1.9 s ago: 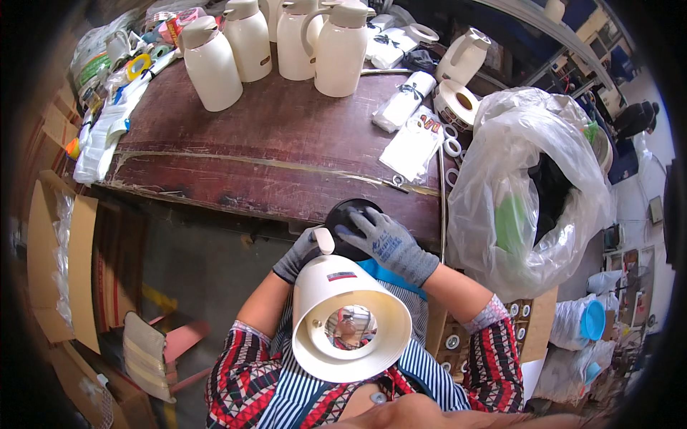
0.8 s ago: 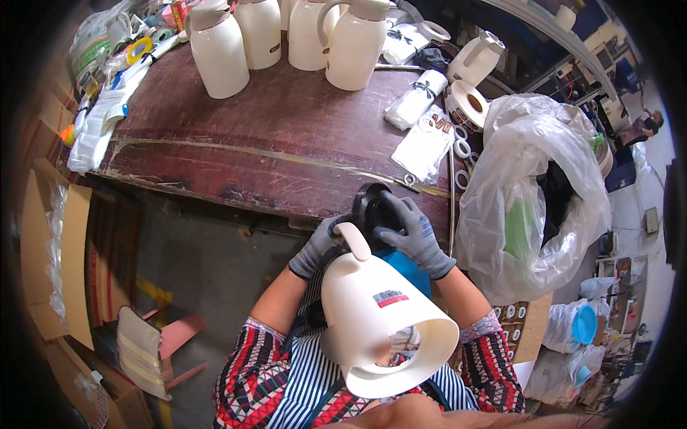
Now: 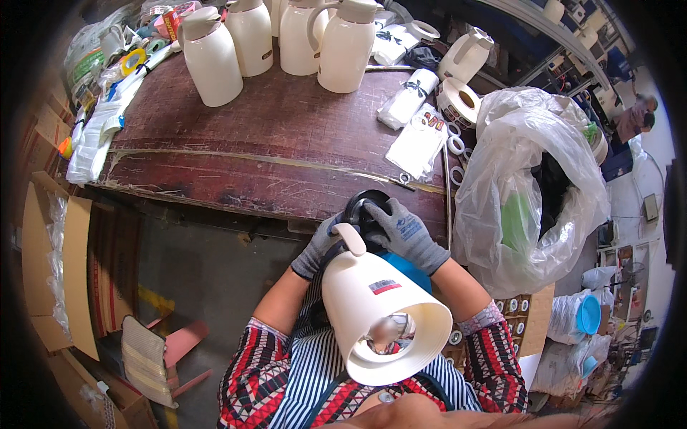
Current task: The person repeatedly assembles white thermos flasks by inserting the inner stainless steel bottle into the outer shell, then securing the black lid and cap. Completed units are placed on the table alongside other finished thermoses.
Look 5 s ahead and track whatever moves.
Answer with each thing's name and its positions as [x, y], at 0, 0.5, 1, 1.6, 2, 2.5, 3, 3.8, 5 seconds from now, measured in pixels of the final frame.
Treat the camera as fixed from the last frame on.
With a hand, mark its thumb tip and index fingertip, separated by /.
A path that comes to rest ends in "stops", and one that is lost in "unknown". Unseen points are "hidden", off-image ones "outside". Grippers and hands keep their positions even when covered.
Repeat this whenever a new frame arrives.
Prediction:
white thermos jug: [378, 307] [373, 304] [368, 303] [374, 308] [374, 308] [374, 305] [361, 302] [342, 259] [363, 256]
black round thermos base: [368, 216] [369, 208] [385, 214] [381, 216] [377, 214] [370, 215] [395, 188] [434, 219] [449, 264]
left hand: [358, 230]/[363, 214] [353, 223]/[361, 210] [345, 223]/[351, 219] [352, 213]/[364, 206] [349, 215]/[364, 210] [355, 228]/[366, 214] [320, 238]/[326, 234] [283, 243]/[281, 236] [286, 250]/[283, 237]
right hand: [373, 237]/[370, 202] [388, 217]/[385, 181] [395, 225]/[383, 203] [399, 224]/[387, 208] [400, 221]/[387, 201] [374, 237]/[361, 217] [397, 210]/[404, 177] [411, 238]/[415, 186] [465, 242]/[435, 227]

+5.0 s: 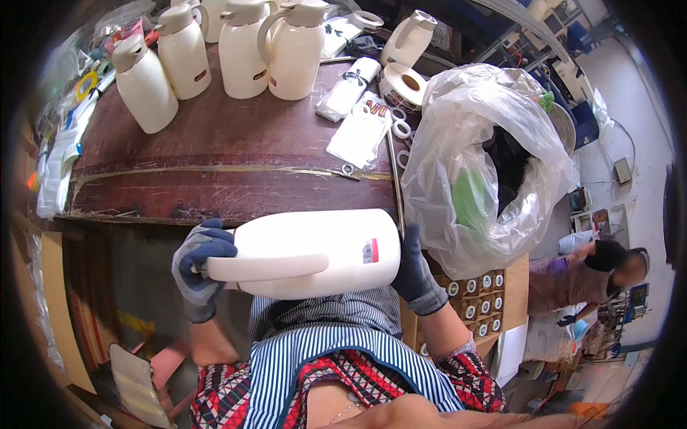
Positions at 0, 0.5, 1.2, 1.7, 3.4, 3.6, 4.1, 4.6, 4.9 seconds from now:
white thermos jug: [306, 254] [327, 262] [351, 265] [347, 267] [295, 256] [270, 252] [269, 258] [276, 269] [267, 249]
black round thermos base: [400, 252] [419, 266] [436, 267] [421, 271] [362, 238] [312, 223] [308, 243] [330, 256] hidden
metal T-shaped ring key: [346, 173] [346, 173] [346, 173] [346, 173] [346, 173] [345, 175] [315, 229] [329, 240] [337, 226]
left hand: [228, 256]/[224, 243] [238, 242]/[232, 220] [284, 275]/[271, 258] [290, 275]/[278, 261] [231, 245]/[226, 241] [218, 255]/[221, 255] [222, 252]/[227, 247] [220, 253]/[222, 246] [192, 245]/[181, 233]
right hand: [413, 228]/[382, 216] [437, 252]/[415, 213] [440, 248]/[416, 220] [422, 258]/[406, 223] [361, 249]/[346, 203] [341, 193]/[346, 168] [337, 242]/[326, 234] [341, 255]/[330, 247] [355, 230]/[350, 222]

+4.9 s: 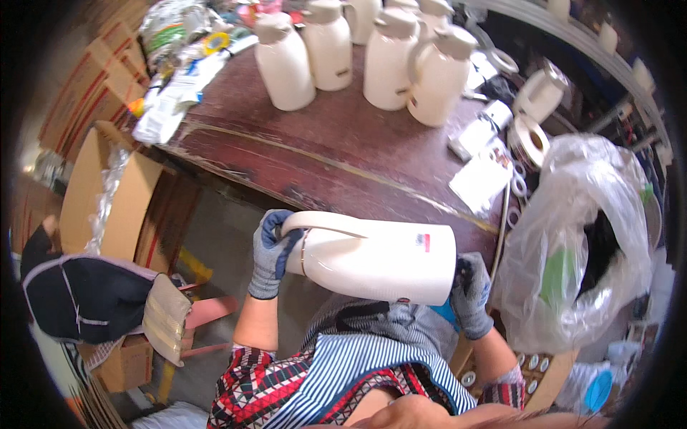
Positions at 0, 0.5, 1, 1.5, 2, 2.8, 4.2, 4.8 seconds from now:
white thermos jug: [367, 258] [225, 113] [228, 105] stops
white thermos jug: [283, 64] [283, 64] [287, 69] [383, 266] [453, 296] [421, 276] [416, 329] [413, 330]
metal T-shaped ring key: [437, 259] [451, 245] [462, 242] [473, 239] stops
silver inner bottle: hidden hidden hidden [488, 353] [499, 362] [482, 349] hidden hidden
left hand: [297, 228]/[290, 214] [224, 84]/[231, 67] [287, 32]/[270, 13] [314, 234]/[320, 208] [454, 334]/[482, 293] [451, 280]/[463, 244] [401, 284]/[397, 268] [394, 281]/[393, 268]
right hand: [452, 270]/[450, 261] [452, 245]/[456, 240] [455, 253]/[460, 239] [474, 355]/[489, 350] [496, 367]/[512, 352] [470, 376]/[487, 361] [442, 358]/[451, 329] [442, 363]/[455, 331]

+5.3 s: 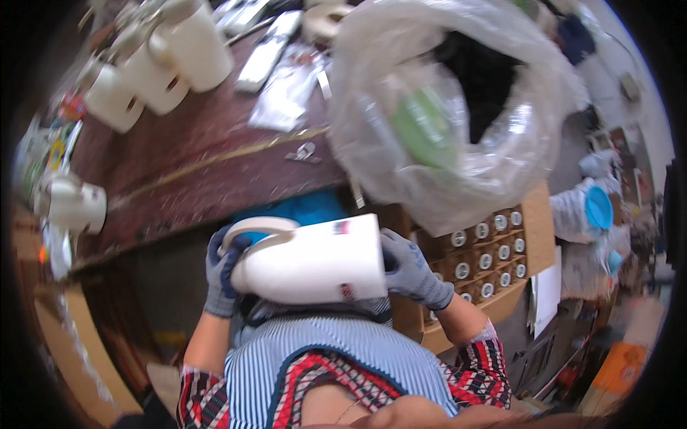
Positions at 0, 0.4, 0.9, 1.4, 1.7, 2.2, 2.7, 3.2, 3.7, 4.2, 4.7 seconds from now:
white thermos jug: [309, 261] [213, 271] [253, 289] [272, 300] [293, 284] [291, 286] [288, 290] [281, 287] [241, 257] [236, 252] [190, 238]
black round thermos base: hidden hidden [429, 78] [245, 215] [255, 208] [253, 203] [244, 204] [241, 186] [243, 167] [201, 250] [231, 197]
silver inner bottle: hidden [217, 267] [255, 286] [279, 316] [302, 301] [295, 302] [291, 303] [284, 287] [242, 250] hidden hidden
left hand: [243, 245]/[238, 225] [254, 236]/[263, 224] [266, 243]/[275, 233] [254, 228]/[262, 216] [253, 225]/[262, 213] [258, 226]/[265, 214] [247, 232]/[257, 223] [215, 257]/[224, 250] [192, 263]/[196, 255] [185, 236]/[192, 231] [152, 253]/[147, 243]
right hand: [358, 288]/[358, 244] [403, 70]/[410, 60] [436, 111]/[434, 93] [267, 230]/[238, 217] [255, 232]/[237, 202] [251, 226]/[249, 197] [260, 195]/[264, 167] [251, 181]/[243, 149] [240, 195]/[230, 157] [241, 320]/[190, 252] [246, 244]/[240, 147]

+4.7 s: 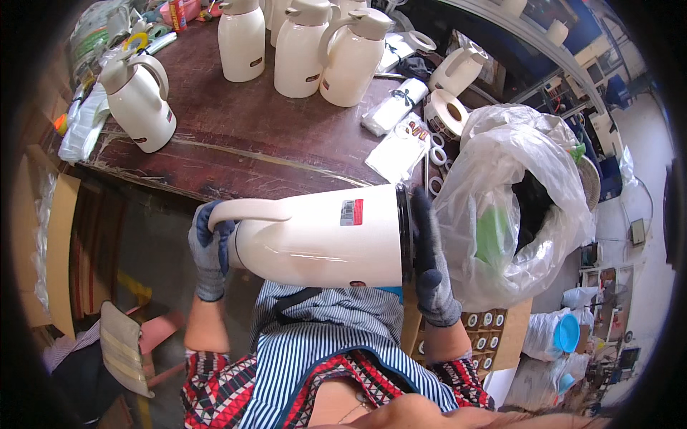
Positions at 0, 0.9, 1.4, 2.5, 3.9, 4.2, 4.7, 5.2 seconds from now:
white thermos jug: [317, 238] [353, 243] [359, 257] [349, 270] [294, 244] [213, 145] [186, 88] [186, 88]
white thermos jug: [242, 41] [242, 41] [242, 41] [242, 41] [242, 41] [242, 41] [242, 41] [264, 76]
black round thermos base: [406, 234] [427, 252] [437, 266] [424, 289] hidden hidden hidden hidden
metal T-shaped ring key: [397, 212] [397, 212] [397, 212] [397, 212] [372, 248] [377, 237] [385, 218] [393, 201]
left hand: [228, 220]/[223, 206] [283, 241]/[278, 224] [289, 264]/[286, 247] [279, 227]/[277, 216] [232, 238]/[223, 213] [192, 102]/[201, 90] [209, 58]/[225, 27] [248, 23]/outside
right hand: [425, 275]/[415, 198] [413, 249]/[400, 222] [417, 265]/[419, 231] [425, 314]/[417, 254] [363, 254]/[363, 242] [385, 208]/[387, 195] [380, 231]/[390, 205] [422, 319]/[431, 310]

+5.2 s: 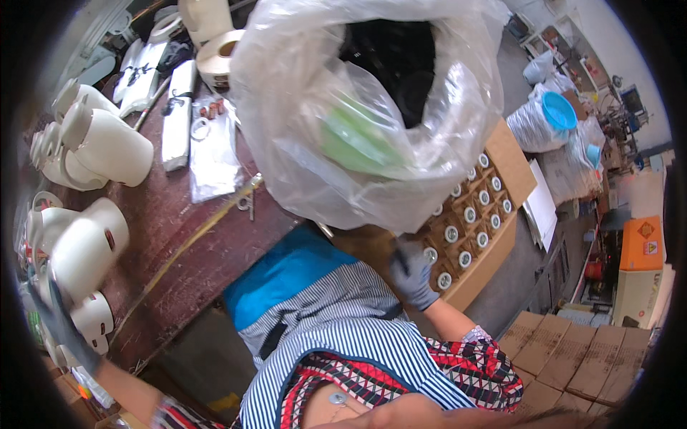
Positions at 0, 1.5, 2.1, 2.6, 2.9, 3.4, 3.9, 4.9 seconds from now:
white thermos jug: [86, 252] [282, 359] [294, 306] [320, 316] [319, 316] [321, 324] [316, 320] [282, 336]
silver inner bottle: hidden [386, 265] [373, 254] hidden hidden hidden hidden hidden
right hand: [392, 260]/[393, 244] [393, 294]/[400, 269] [387, 262]/[379, 225] [371, 299]/[356, 264] [376, 303]/[357, 269] [378, 311]/[361, 275] [369, 319]/[351, 282] [323, 338]/[295, 333]

